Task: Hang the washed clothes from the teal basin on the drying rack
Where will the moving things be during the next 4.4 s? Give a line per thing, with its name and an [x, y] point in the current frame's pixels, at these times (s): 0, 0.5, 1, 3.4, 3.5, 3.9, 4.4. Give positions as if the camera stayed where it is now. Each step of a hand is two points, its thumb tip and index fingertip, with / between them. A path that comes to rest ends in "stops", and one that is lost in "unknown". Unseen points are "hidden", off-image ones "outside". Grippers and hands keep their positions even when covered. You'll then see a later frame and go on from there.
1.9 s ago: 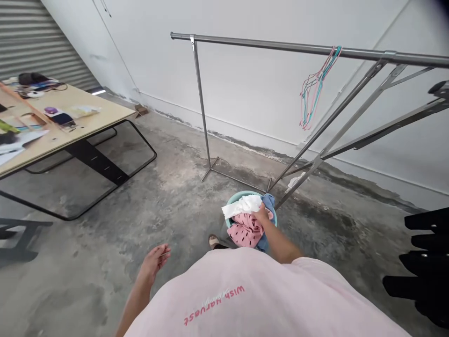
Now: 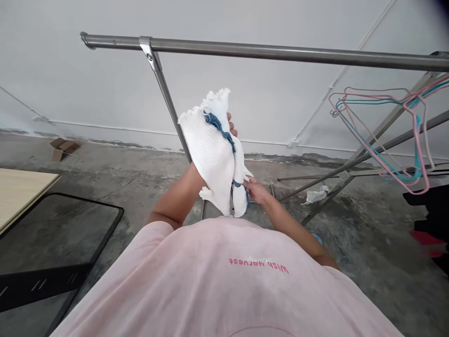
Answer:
white top with blue trim: [217, 154] [231, 174] [240, 189] [242, 180] [242, 181] [244, 174] [232, 178]
pink hanger: [386, 126] [386, 126] [386, 126] hidden [262, 173] [262, 169] [291, 152]
left hand: [214, 116]/[224, 121] [239, 158]/[236, 152] [240, 173]/[243, 172] [242, 161]/[245, 152] [230, 171]/[231, 163] [226, 159]/[224, 160] [240, 152]/[243, 151]

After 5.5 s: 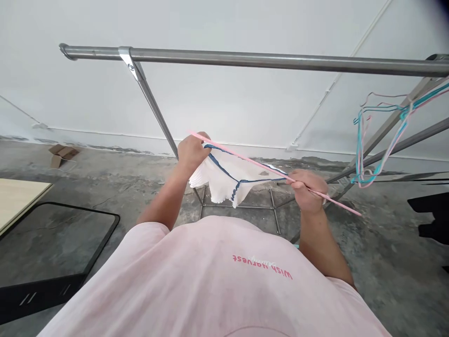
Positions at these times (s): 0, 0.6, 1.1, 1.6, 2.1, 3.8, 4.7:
white top with blue trim: [230, 178] [237, 185] [240, 189] [257, 192] [236, 183] [253, 174] [202, 154]
pink hanger: [263, 167] [252, 170] [254, 177] [262, 176] [245, 161] [234, 117] [191, 104]
left hand: [207, 149]/[209, 146] [200, 151]/[202, 146] [208, 155]/[212, 149] [230, 170]/[234, 158] [215, 146]/[216, 147] [211, 150]/[210, 142] unknown
right hand: [292, 184]/[285, 186] [268, 177]/[280, 189] [259, 180]/[269, 192] [261, 173]/[269, 182] [286, 173]/[279, 174] [262, 162]/[250, 151] [267, 140]/[275, 130]

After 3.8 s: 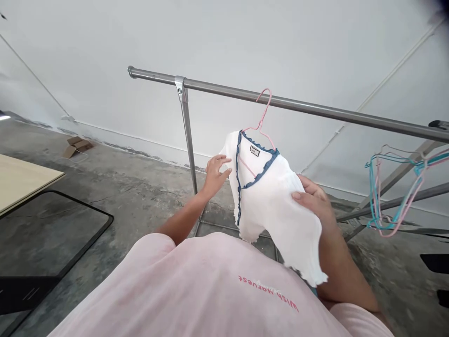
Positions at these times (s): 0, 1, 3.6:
white top with blue trim: [270, 198] [222, 170] [222, 170]
pink hanger: [258, 142] [226, 125] [226, 125]
right hand: [289, 190]/[274, 177] [289, 169]/[297, 161] outside

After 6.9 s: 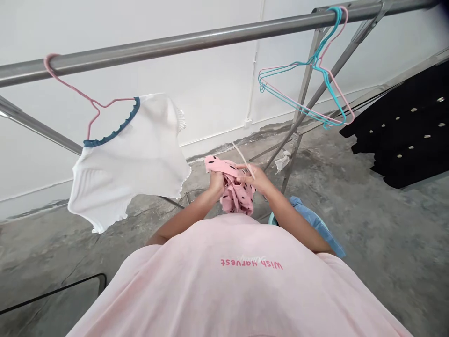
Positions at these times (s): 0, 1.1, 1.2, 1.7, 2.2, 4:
pale pinkish-white hanger: [243, 164] [249, 160] [254, 162] [307, 125] [242, 140] [226, 115]
pink sweater with black dashes: [233, 187] [240, 189] [239, 187] [216, 181] [215, 174] [237, 168]
left hand: [225, 168]/[226, 168] [222, 164]/[218, 166] [223, 163]/[218, 164] [224, 155]/[225, 148] [196, 125]/[189, 120] [196, 98]/[197, 108]
right hand: [235, 180]/[240, 173] [257, 166]/[263, 173] [260, 167]/[266, 174] [332, 144]/[303, 162] [263, 145]/[259, 157] [261, 148]/[253, 145]

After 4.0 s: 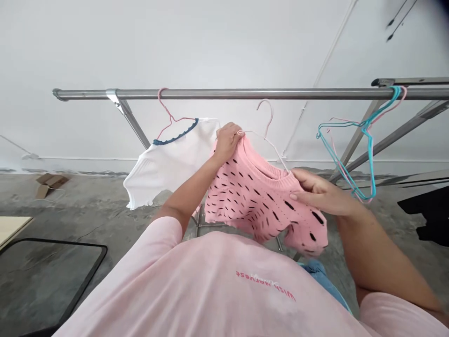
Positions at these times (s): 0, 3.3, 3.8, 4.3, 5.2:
pink sweater with black dashes: [258, 198] [228, 194] stops
left hand: [242, 130]/[239, 137] [248, 232]/[245, 234] [247, 241]/[247, 241] [244, 245]/[243, 245] [251, 256]/[249, 256]

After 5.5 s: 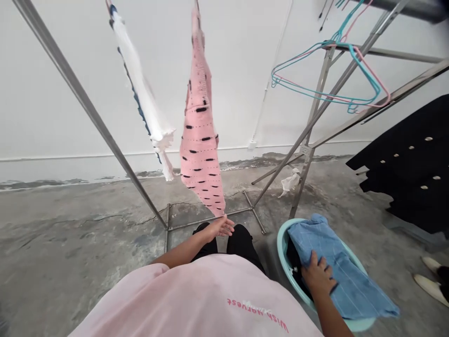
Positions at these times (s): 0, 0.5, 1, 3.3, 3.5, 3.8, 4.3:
blue checked shirt: [337, 265] [343, 257] [345, 247] [256, 185] [253, 188] [263, 173] [263, 184]
left hand: [228, 213]/[233, 225] [243, 214]/[240, 224] [269, 205]/[271, 215] [226, 161]/[233, 168] [236, 165]/[236, 172] [227, 167]/[225, 169] [235, 170]/[233, 166]
right hand: [303, 265]/[312, 252] [310, 254]/[306, 251] [365, 234]/[356, 232] [273, 184]/[263, 185] [263, 187]/[262, 182] [299, 176]/[303, 176] unknown

